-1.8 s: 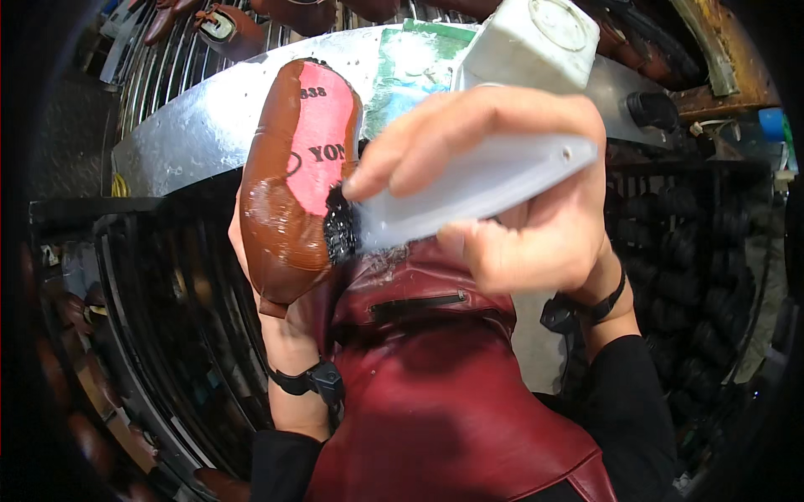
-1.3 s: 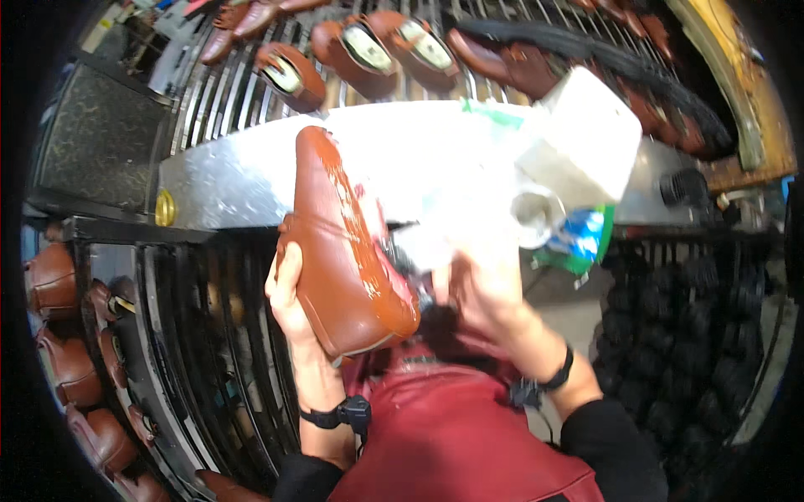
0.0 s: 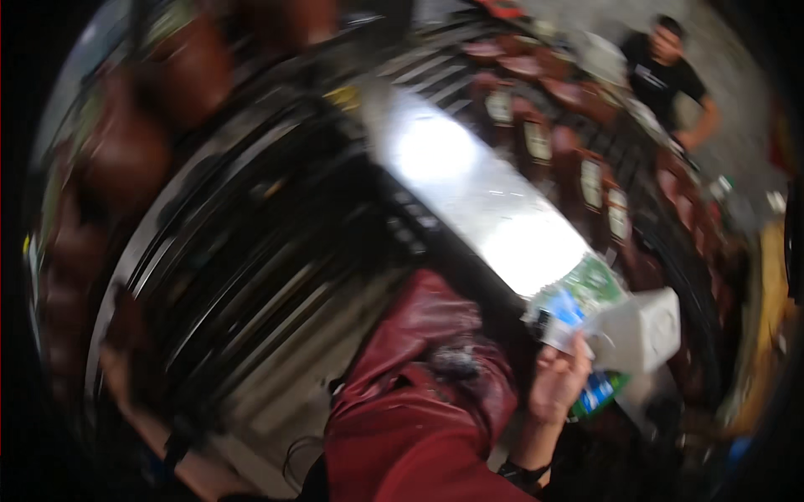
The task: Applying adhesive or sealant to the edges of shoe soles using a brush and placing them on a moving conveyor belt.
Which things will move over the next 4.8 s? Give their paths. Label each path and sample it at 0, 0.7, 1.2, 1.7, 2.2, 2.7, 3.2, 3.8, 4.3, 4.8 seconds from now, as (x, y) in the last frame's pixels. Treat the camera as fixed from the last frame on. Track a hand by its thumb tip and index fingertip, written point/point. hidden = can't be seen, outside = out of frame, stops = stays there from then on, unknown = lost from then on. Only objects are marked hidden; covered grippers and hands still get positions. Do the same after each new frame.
white-handled glue brush: (563, 334) (585, 361) (532, 318) (536, 305) (534, 376) (576, 372) (592, 298) (588, 361) (567, 359) (525, 388)
brown leather shoe: (129, 333) (343, 262) (463, 298) (461, 301) (463, 304) (492, 292) (525, 211) (480, 305) (478, 319) (477, 291)
left hand: (116, 337)/(120, 319) (337, 305)/(339, 276) (454, 295)/(460, 286) (459, 291)/(465, 282) (473, 289)/(484, 274) (495, 262)/(521, 241) (501, 250)/(533, 194) (450, 318)/(462, 269) (450, 318)/(472, 287) (466, 269)/(483, 259)
right hand: (582, 331)/(570, 329) (590, 356)/(586, 355) (539, 314)/(535, 312) (540, 297)/(532, 300) (520, 380)/(521, 373) (561, 381)/(573, 360) (581, 302)/(588, 289) (607, 358)/(593, 358) (569, 357)/(566, 353) (512, 384)/(517, 378)

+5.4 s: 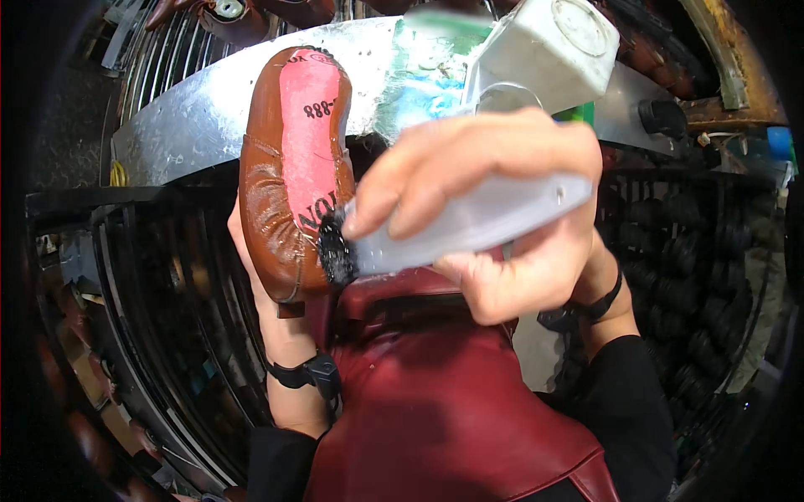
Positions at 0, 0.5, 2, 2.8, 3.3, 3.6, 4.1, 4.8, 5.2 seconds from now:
white-handled glue brush: (459, 223) (368, 154) (480, 134) (492, 127) (367, 72) (395, 154) (454, 192) (442, 22) (514, 98)
brown leather shoe: (297, 176) (286, 170) (212, 11) stops
brown leather shoe: hidden hidden hidden (297, 216) (320, 206) (316, 199) (325, 187) (307, 80) (265, 86)
left hand: (273, 185)/(281, 154) (221, 159)/(250, 130) (123, 327)/(118, 325) (297, 175)/(282, 155) (308, 203)/(303, 189) (308, 191)/(299, 170) (328, 172)/(299, 133) (304, 106)/(287, 44) (252, 140)/(231, 95)
right hand: (450, 246)/(405, 220) (403, 101)/(393, 117) (485, 121)/(479, 125) (506, 106)/(490, 117) (359, 65)/(361, 75) (392, 158)/(392, 158) (447, 219)/(438, 204) (418, 53)/(398, 10) (518, 89)/(511, 89)

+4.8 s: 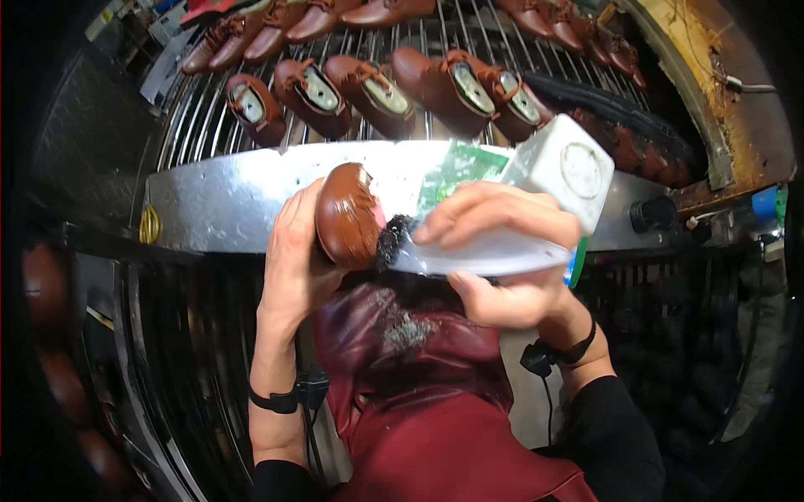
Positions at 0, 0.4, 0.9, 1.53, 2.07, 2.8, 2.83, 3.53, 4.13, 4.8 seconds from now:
white-handled glue brush: (475, 251) (517, 253) (515, 261) (441, 381) (470, 377) (407, 290) (412, 292) (470, 242) (501, 273) (510, 262)
brown leather shoe: (349, 216) (305, 211) (372, 314) (359, 303) (346, 288) (326, 282) (319, 275) (213, 128) (220, 116) (220, 116)
left hand: (349, 247)/(337, 189) (302, 264)/(279, 213) (343, 337)/(336, 299) (331, 301)/(348, 279) (313, 281)/(338, 264) (273, 278)/(295, 258) (261, 270)/(280, 248) (214, 100)/(187, 107) unknown
right hand: (456, 269)/(447, 242) (521, 247)/(515, 243) (540, 242)/(520, 247) (434, 383)/(435, 376) (455, 391)/(456, 371) (433, 249)/(424, 268) (434, 260)/(421, 277) (491, 228)/(480, 238) (519, 259)/(506, 263) (506, 257)/(512, 253)

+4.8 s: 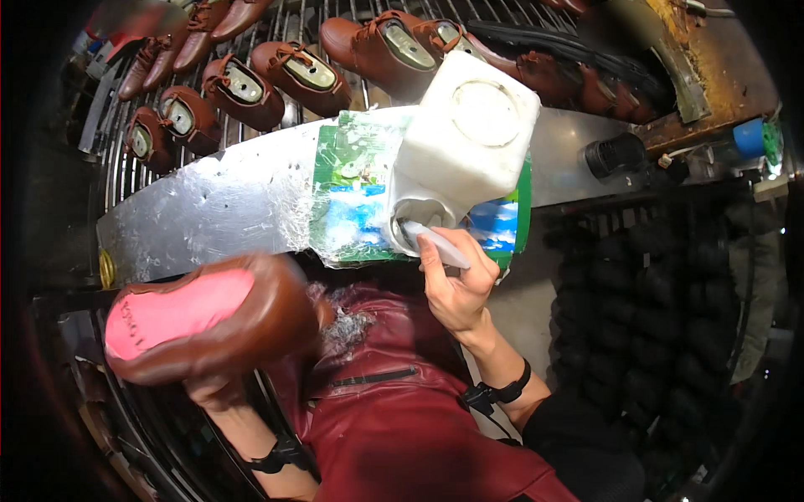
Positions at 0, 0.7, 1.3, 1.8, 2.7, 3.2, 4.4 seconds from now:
white-handled glue brush: (432, 242) (302, 255) (317, 324) (324, 345) (337, 231) (434, 238) (346, 412)
brown leather shoe: (214, 319) (274, 319) (274, 319) (280, 316) (219, 189) (284, 291) (257, 309)
left hand: (199, 323)/(151, 323) (260, 324)/(252, 322) (257, 314)/(245, 308) (265, 309)/(243, 291) (232, 259)/(196, 196) (255, 334)/(241, 284) (210, 311)/(229, 285)
right hand: (426, 237)/(434, 232) (296, 247)/(298, 246) (315, 331)/(309, 323) (326, 344)/(322, 340) (330, 243)/(327, 223) (442, 225)/(434, 230) (337, 422)/(331, 404)

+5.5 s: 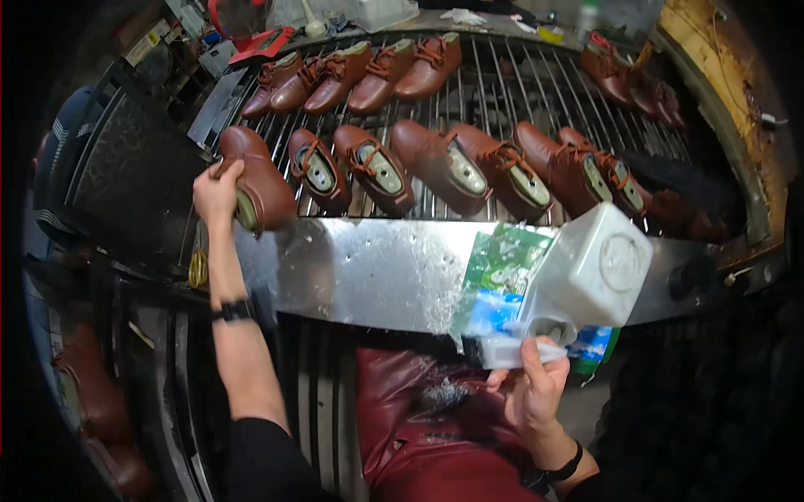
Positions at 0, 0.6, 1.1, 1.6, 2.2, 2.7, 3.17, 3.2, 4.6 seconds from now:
white-handled glue brush: (515, 351) (535, 338) (540, 361) (557, 342) (451, 353) (457, 385) (488, 413) (483, 412) (552, 343)
brown leather shoe: (258, 179) (291, 180) stops
brown leather shoe: hidden (88, 381) (123, 465) (304, 376) (390, 370) (389, 375) (399, 379) (399, 379) (403, 362)
left hand: (236, 167)/(227, 165) (204, 189)/(184, 180) (225, 178)/(182, 192) (326, 427)/(313, 391) (381, 374)/(378, 368) (382, 371)/(378, 359) (395, 364)/(383, 345) (396, 363)/(383, 343) (371, 390)/(361, 353)
right hand: (530, 339)/(518, 348) (559, 327)/(547, 332) (564, 353)/(557, 349) (550, 338)/(550, 336) (450, 344)/(448, 341) (452, 390)/(450, 384) (479, 421)/(478, 406) (478, 423)/(477, 410) (557, 334)/(552, 333)

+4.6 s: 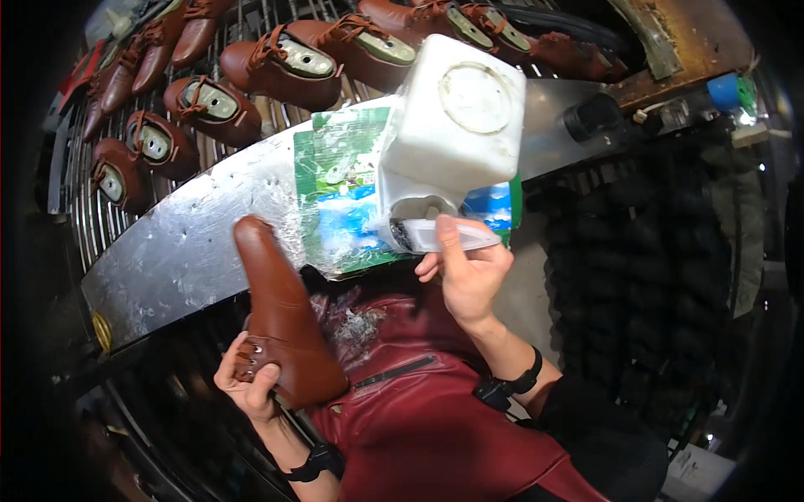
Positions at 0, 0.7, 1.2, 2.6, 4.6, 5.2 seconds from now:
white-handled glue brush: (442, 235) (393, 361) (401, 424) (361, 264) (374, 286) (283, 240)
brown leather shoe: (286, 320) (305, 344) (284, 354) (77, 208) (107, 200) (107, 200)
left hand: (269, 367)/(244, 330) (262, 377)/(266, 329) (238, 358)/(244, 324) (77, 192)/(68, 196) (275, 351)/(266, 341) (269, 355)/(258, 347)
right hand: (444, 222)/(439, 222) (392, 362)/(389, 360) (389, 433)/(389, 420) (370, 241)/(366, 254) (381, 274)/(374, 272) (266, 231)/(272, 236)

